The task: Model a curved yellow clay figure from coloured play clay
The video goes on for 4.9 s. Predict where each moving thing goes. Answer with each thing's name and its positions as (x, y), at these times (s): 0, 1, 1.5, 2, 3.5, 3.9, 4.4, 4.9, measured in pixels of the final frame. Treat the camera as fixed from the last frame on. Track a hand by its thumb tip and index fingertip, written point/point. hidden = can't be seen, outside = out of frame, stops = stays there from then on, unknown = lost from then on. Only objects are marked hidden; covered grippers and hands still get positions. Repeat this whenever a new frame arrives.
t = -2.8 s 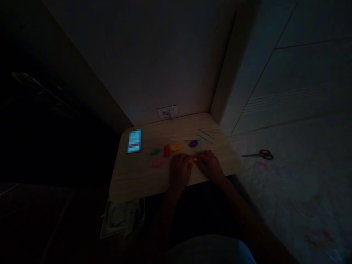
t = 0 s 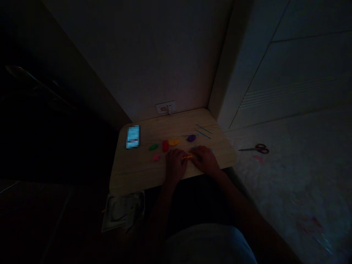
left hand: (187, 158)/(188, 157) (185, 159)/(188, 155) (186, 158)/(188, 156) (172, 158)/(176, 154) (176, 160)/(175, 155) (177, 160)/(177, 158) (178, 165)/(176, 160) (178, 164)/(175, 162)
right hand: (190, 158)/(189, 154) (192, 156)/(189, 153) (192, 156)/(191, 156) (194, 152)/(192, 156) (178, 160)/(173, 158) (180, 160)/(176, 158) (178, 163)/(177, 162) (180, 163)/(178, 163)

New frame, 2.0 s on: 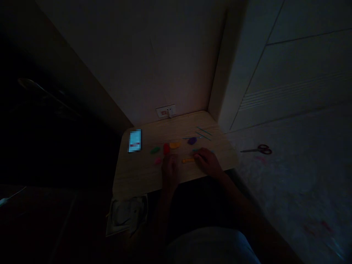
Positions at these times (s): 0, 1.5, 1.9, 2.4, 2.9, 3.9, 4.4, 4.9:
left hand: (174, 161)/(177, 157) (177, 163)/(176, 158) (178, 163)/(178, 160) (180, 167)/(178, 163) (180, 167)/(177, 165) (179, 168)/(176, 165) (180, 169)/(177, 166) (181, 169)/(179, 166)
right hand: (195, 155)/(193, 158) (180, 162)/(175, 161) (181, 162)/(178, 160) (180, 166)/(179, 164) (181, 166)/(179, 166) (181, 166)/(179, 164) (179, 166)/(179, 167) (187, 159)/(186, 162)

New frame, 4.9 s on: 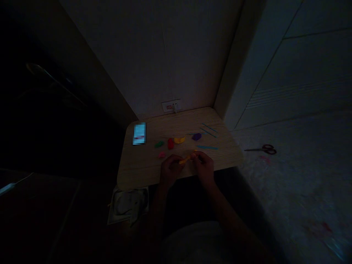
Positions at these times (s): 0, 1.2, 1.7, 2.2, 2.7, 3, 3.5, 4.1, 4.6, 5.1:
small yellow clay lump: (183, 161) (182, 161) (182, 159) (182, 159) (181, 159) (157, 157) (149, 157) stops
tiny yellow clay ball: hidden hidden hidden hidden (195, 152) (198, 150) (194, 154) (189, 159) (188, 162) (186, 163)
left hand: (185, 163)/(183, 161) (184, 162)/(181, 161) (183, 161)/(179, 159) (184, 161)/(183, 157) (183, 159)/(181, 159) (157, 159)/(153, 154) (150, 162)/(147, 155) (177, 165)/(178, 163) (189, 161)/(188, 157) (184, 161)/(182, 163)
right hand: (192, 154)/(190, 156) (186, 159)/(184, 161) (186, 159)/(184, 160) (189, 157)/(187, 159) (197, 151)/(193, 153) (196, 151)/(194, 145) (193, 152)/(188, 153) (191, 153)/(183, 155) (188, 157)/(183, 153) (196, 153)/(184, 153)

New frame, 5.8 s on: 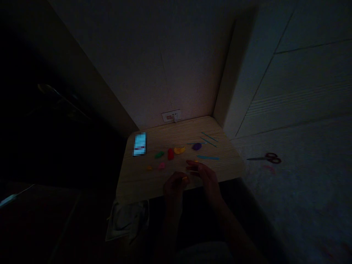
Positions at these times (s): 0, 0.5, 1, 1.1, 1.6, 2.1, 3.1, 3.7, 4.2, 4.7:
tiny yellow clay ball: (185, 178) hidden hidden hidden hidden (185, 182) (198, 190) hidden hidden hidden
left hand: (188, 178)/(186, 179) (187, 177)/(184, 175) (181, 177)/(186, 180) (181, 175)/(186, 176) (185, 177)/(186, 175) (188, 180)/(185, 175) (201, 190)/(195, 189) (174, 191)/(185, 172) (182, 185)/(200, 176) (183, 189)/(187, 173)
right hand: (199, 165)/(189, 164) (211, 160)/(203, 160) (213, 160)/(208, 159) (213, 159)/(208, 159) (211, 160)/(206, 160) (202, 166)/(197, 167) (202, 165)/(195, 165) (172, 208)/(170, 180) (183, 198)/(185, 167) (161, 202)/(165, 174)

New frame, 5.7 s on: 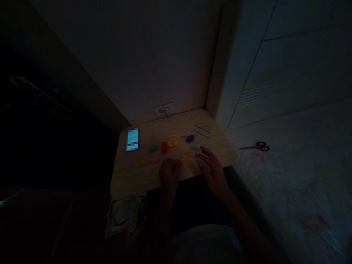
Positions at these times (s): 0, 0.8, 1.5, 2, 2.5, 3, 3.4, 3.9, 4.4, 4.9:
left hand: (180, 163)/(180, 164) (181, 162)/(180, 163) (181, 159)/(179, 160) (177, 160)/(180, 159) (176, 159)/(177, 159) (176, 161)/(176, 158) (176, 161)/(176, 155) (175, 161)/(176, 157) (173, 159)/(174, 155) (141, 166)/(137, 160)
right hand: (199, 164)/(195, 155) (196, 156)/(191, 151) (183, 158)/(181, 158) (189, 157)/(184, 155) (188, 156)/(182, 152) (190, 155)/(184, 151) (188, 154)/(184, 154) (188, 155)/(184, 154) (188, 153)/(184, 153) (191, 151)/(186, 152)

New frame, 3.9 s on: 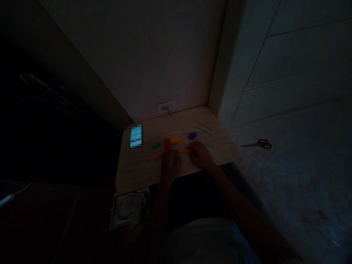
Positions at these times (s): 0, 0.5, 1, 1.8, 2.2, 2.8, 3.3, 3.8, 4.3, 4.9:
small yellow clay lump: (147, 158) (147, 158) (147, 158) (180, 160) (181, 161) (183, 159) (182, 161) (179, 162) (181, 160) (196, 151)
left hand: (178, 157)/(179, 153) (175, 155)/(176, 151) (145, 162)/(141, 155) (179, 162)/(178, 160) (181, 163)/(180, 161) (181, 162)/(179, 161) (181, 164)/(179, 163) (180, 162)/(179, 161) (179, 163)/(177, 161) (173, 164)/(176, 163)
right hand: (190, 152)/(186, 150) (190, 149)/(186, 149) (193, 147)/(188, 149) (176, 162)/(174, 157) (179, 163)/(179, 161) (189, 152)/(189, 151) (180, 162)/(179, 160) (196, 148)/(197, 148) (179, 162)/(179, 159) (195, 149)/(195, 149)

